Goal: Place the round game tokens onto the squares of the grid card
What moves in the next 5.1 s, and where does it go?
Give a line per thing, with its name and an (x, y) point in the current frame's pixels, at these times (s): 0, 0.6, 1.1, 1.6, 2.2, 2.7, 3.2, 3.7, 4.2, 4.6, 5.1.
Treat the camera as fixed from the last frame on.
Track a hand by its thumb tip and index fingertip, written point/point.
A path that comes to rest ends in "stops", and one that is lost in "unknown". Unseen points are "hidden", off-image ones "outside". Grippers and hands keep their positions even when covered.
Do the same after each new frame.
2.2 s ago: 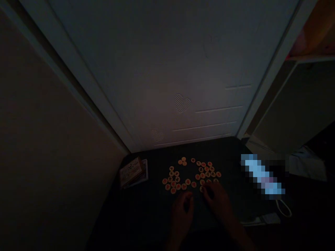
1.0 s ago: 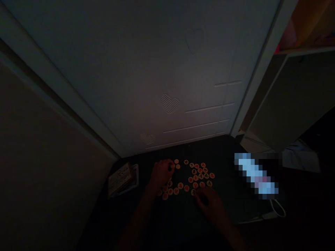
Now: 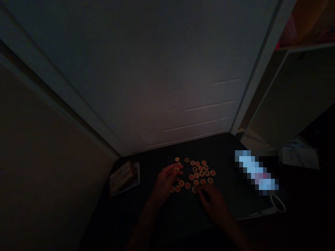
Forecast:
round wooden game token: (176, 170) (177, 171) (182, 173) (180, 170) (183, 169) (187, 172) stops
left hand: (177, 169)/(179, 166) (182, 170)/(182, 168) (182, 173)/(183, 169) (183, 172)/(182, 166) (184, 168)/(184, 166) (187, 171)/(188, 171) (181, 165)/(178, 162) (177, 158)/(178, 156) (177, 160)/(178, 157) (176, 158)/(176, 157) (180, 160)/(180, 157)

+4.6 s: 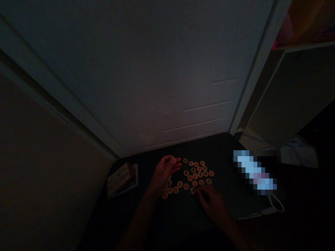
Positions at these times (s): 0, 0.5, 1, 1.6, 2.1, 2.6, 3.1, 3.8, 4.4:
round wooden game token: (173, 161) (176, 162) (175, 165) (177, 166) (179, 169) (182, 174) (184, 177) stops
round wooden game token: (176, 160) (176, 160) (176, 160) (176, 160) (176, 160) (176, 160) (176, 160) (175, 160) (180, 172)
left hand: (174, 159)/(174, 158) (178, 161)/(179, 158) (180, 164)/(178, 166) (180, 165)/(181, 163) (183, 168)/(182, 167) (184, 173)/(184, 172) (184, 177)/(183, 177) (178, 162)/(178, 159) (184, 175)/(185, 172)

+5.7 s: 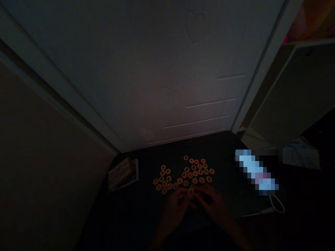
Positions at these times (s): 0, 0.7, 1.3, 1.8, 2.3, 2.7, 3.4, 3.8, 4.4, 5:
round wooden game token: (191, 193) (180, 171) (184, 163) (187, 164) (188, 165) (188, 165) (188, 165) (188, 165) hidden hidden
round wooden game token: (186, 158) (186, 158) (186, 158) (186, 158) (185, 158) (184, 162) (183, 165) (183, 166) (183, 166) hidden
left hand: (192, 192)/(193, 195) (183, 170)/(184, 170) (185, 163)/(184, 163) (187, 164)/(185, 165) (182, 163)/(190, 159) (184, 164)/(186, 162) (182, 165)/(182, 162) (165, 193)/(161, 176) (176, 195)/(169, 169) (182, 186)/(176, 165)
right hand: (196, 197)/(193, 191) (198, 193)/(194, 193) (199, 192)/(195, 193) (199, 191)/(195, 192) (198, 192)/(194, 192) (198, 191)/(195, 192) (198, 191)/(195, 192) (203, 193)/(201, 184) (195, 197)/(192, 166) (186, 194)/(183, 164)

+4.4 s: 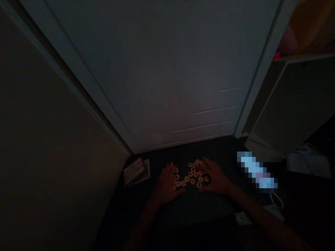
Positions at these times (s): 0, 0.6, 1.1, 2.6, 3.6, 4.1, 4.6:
bunch of round wooden game tokens: (189, 175) (188, 173) (187, 166) (186, 159) stops
left hand: (184, 191)/(177, 168) (189, 183)/(184, 164) (188, 171)/(185, 158) (186, 169)/(180, 152) (173, 193)/(173, 183) (160, 186)/(161, 183) (146, 168)/(135, 167)
right hand: (201, 193)/(198, 165) (193, 190)/(190, 164) (188, 179)/(187, 158) (190, 169)/(189, 150) (207, 184)/(205, 173) (208, 183)/(207, 175) (209, 182)/(207, 176)

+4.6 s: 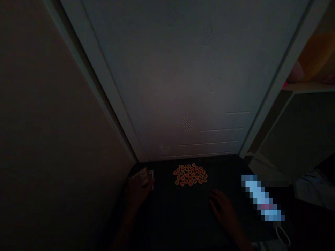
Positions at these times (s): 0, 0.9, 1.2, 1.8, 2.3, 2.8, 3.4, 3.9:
cardboard box lid: (140, 178) (151, 192) (176, 205) (159, 201) (157, 204) (157, 202) (153, 199) (153, 194)
white box tray with red grid card: (148, 181) (159, 194) (184, 207) (186, 212) (189, 214) (195, 209) stops
left hand: (151, 179)/(141, 177) (160, 200)/(150, 186) (182, 219)/(175, 197) (158, 208)/(158, 194) (155, 212)/(157, 202) (148, 218)/(136, 208) (163, 214)/(163, 212) (173, 218)/(172, 205)
right hand: (212, 203)/(210, 196) (211, 204)/(210, 196) (200, 212)/(196, 204) (196, 221)/(193, 206) (199, 230)/(200, 206) (211, 215)/(208, 209) (210, 216)/(208, 214) (209, 211)/(207, 203)

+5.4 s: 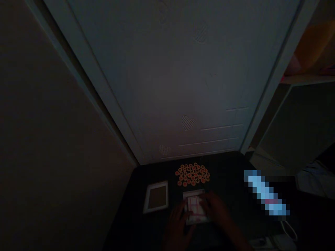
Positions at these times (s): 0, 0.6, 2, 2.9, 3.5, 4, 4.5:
round wooden game token: hidden hidden hidden (185, 165) (187, 165) (186, 164) (194, 187)
left hand: (191, 226)/(193, 213) (190, 226)/(188, 206) (178, 180)/(181, 176) (186, 166)/(187, 166) (187, 167)/(187, 166) (188, 164)/(187, 162) (193, 191)/(194, 186)
right hand: (203, 202)/(199, 198) (212, 186)/(210, 182) (212, 181)/(210, 180) stops

